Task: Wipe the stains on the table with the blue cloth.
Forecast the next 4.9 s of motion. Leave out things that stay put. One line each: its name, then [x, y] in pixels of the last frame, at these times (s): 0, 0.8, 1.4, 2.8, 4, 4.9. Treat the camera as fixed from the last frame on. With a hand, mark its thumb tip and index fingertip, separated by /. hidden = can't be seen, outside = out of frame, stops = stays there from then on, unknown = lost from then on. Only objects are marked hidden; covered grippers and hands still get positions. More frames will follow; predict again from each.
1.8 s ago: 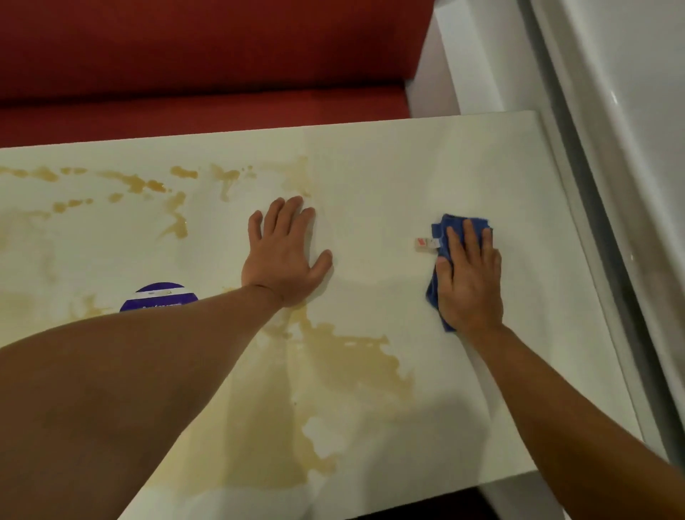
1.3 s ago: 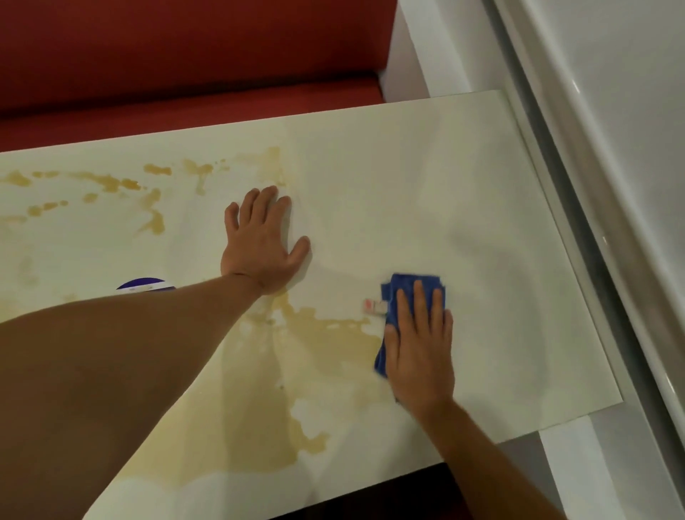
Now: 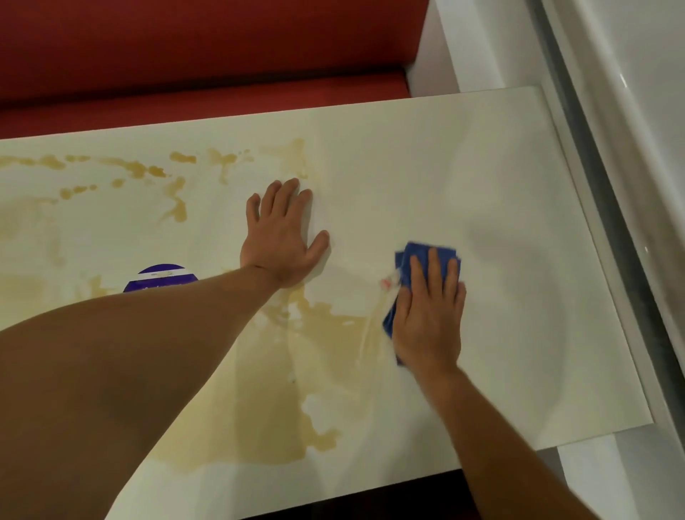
blue cloth: [424, 298] [400, 316] [419, 339] [394, 274] [484, 371] [412, 390]
left hand: [323, 232]/[305, 195] [323, 231]/[304, 192] [322, 230]/[303, 192] [311, 225]/[303, 194] stops
right hand: [409, 288]/[418, 262] [384, 307]/[392, 277] [404, 336]/[402, 301] [377, 269]/[386, 239] [465, 364]/[470, 329] [393, 389]/[397, 348]

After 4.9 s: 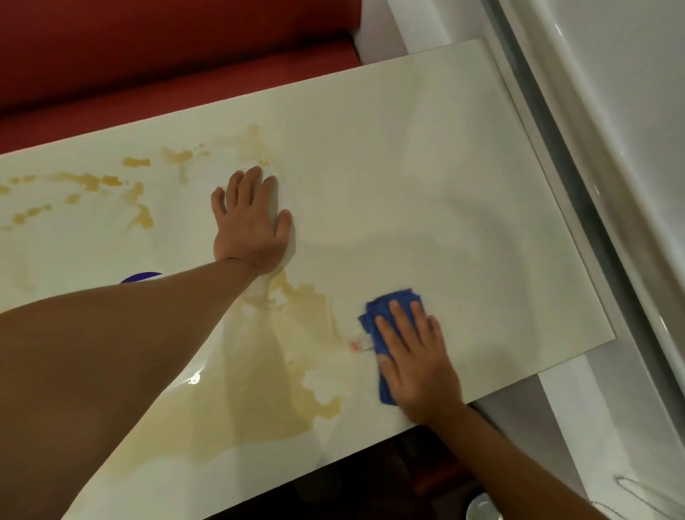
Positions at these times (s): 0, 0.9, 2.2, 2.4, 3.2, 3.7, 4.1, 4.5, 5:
blue cloth: [401, 348] [435, 321] [377, 281] [352, 327] [337, 322] [346, 274] [338, 368] [390, 257] [374, 344]
left hand: [283, 213]/[269, 183] [245, 239]/[252, 206] stops
right hand: [384, 351]/[383, 314] [421, 310]/[442, 285] [363, 271]/[382, 246] [336, 317]/[359, 285] [322, 312]/[343, 281] [330, 264]/[345, 236] [322, 362]/[332, 324] [372, 245]/[393, 227] [360, 345]/[358, 308]

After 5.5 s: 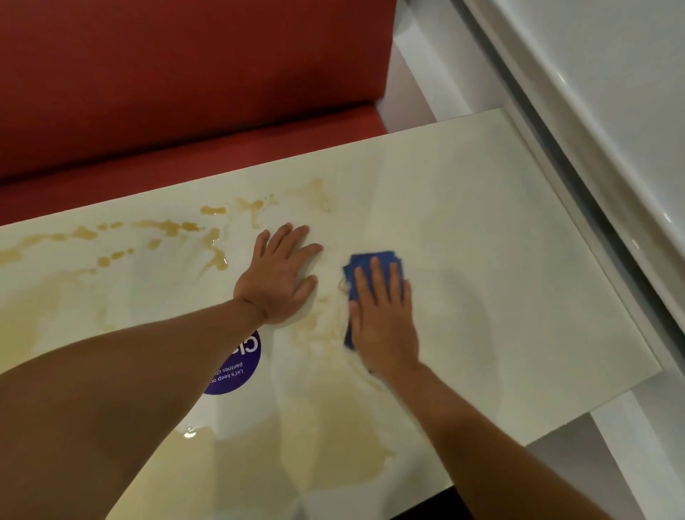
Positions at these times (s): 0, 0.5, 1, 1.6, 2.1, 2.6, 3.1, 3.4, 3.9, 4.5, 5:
blue cloth: [376, 308] [458, 312] [398, 402] [447, 385] [479, 325] [400, 424] [422, 363] [377, 418] [397, 329] [380, 283] [359, 400]
right hand: [358, 302]/[363, 271] [440, 304]/[442, 274] [384, 408]/[379, 370] [432, 379]/[447, 350] [468, 315]/[480, 293] [382, 412]/[394, 377] [409, 356]/[426, 328] [360, 407]/[371, 370] [382, 321]/[396, 293] [366, 277]/[371, 249] [342, 395]/[347, 357]

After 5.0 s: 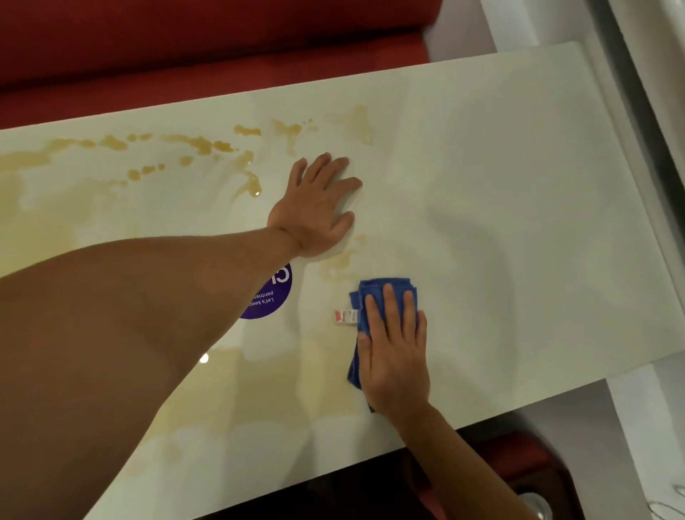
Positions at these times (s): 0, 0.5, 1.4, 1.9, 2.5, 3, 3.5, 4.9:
blue cloth: [385, 340] [407, 226] [396, 328] [426, 190] [480, 203] [461, 307] [409, 280] [389, 168]
left hand: [350, 213]/[355, 182] [350, 214]/[355, 183] [346, 207]/[355, 182] [346, 207]/[344, 170] [355, 211]/[340, 166] [360, 206]/[340, 166] [360, 208]/[342, 168] [347, 203]/[329, 162]
right hand: [369, 334]/[377, 299] [391, 220]/[399, 192] [381, 329]/[377, 294] [407, 181]/[415, 153] [459, 191]/[473, 170] [443, 310]/[439, 276] [391, 276]/[401, 242] [376, 163]/[374, 135]

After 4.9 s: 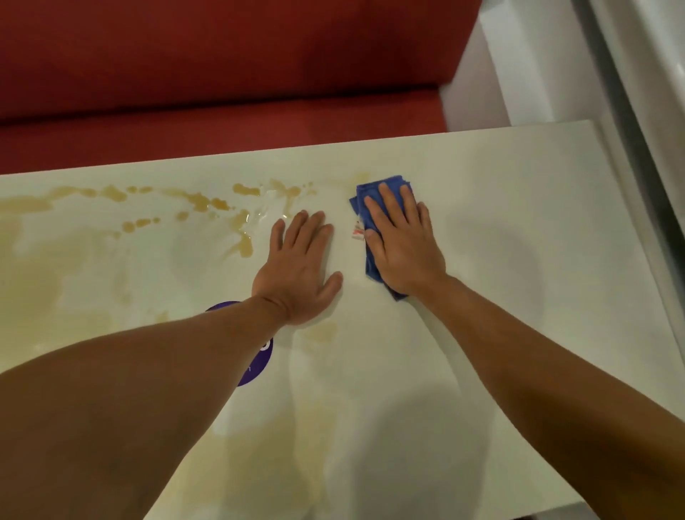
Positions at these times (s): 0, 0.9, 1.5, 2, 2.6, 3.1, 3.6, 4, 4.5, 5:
blue cloth: [387, 234] [392, 270] [392, 272] [350, 192] [351, 212] [341, 300] [343, 248] [334, 250] [324, 305] [305, 241]
left hand: [338, 271]/[324, 226] [340, 271]/[326, 225] [406, 270]/[397, 232] [375, 190]/[364, 152] [385, 211]/[371, 174] [372, 300]/[356, 259] [374, 245]/[347, 209] [367, 249]/[343, 211] [358, 303]/[329, 268] [340, 240]/[315, 204]
right hand: [372, 231]/[374, 201] [444, 259]/[458, 233] [444, 256]/[461, 228] [445, 257]/[460, 230] [445, 255]/[459, 229] [443, 255]/[460, 229] [445, 257]/[460, 230] [444, 258]/[460, 229] [445, 259]/[459, 231] [435, 258]/[458, 230]

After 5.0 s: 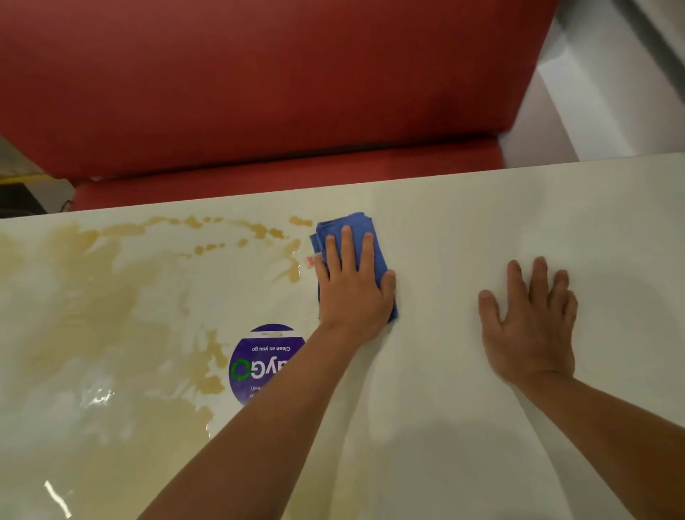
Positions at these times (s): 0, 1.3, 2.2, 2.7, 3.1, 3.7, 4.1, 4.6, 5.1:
blue cloth: [352, 271] [327, 264] [307, 246] [318, 296] [299, 278] [304, 244] [369, 401] [353, 341] [363, 308]
left hand: [386, 271]/[363, 235] [357, 258]/[333, 226] [337, 241]/[309, 214] [350, 288]/[319, 259] [331, 268]/[296, 244] [345, 245]/[318, 212] [417, 420]/[394, 362] [395, 351]/[368, 307] [391, 308]/[382, 272]
right hand: [492, 294]/[520, 267] [479, 298]/[500, 268] stops

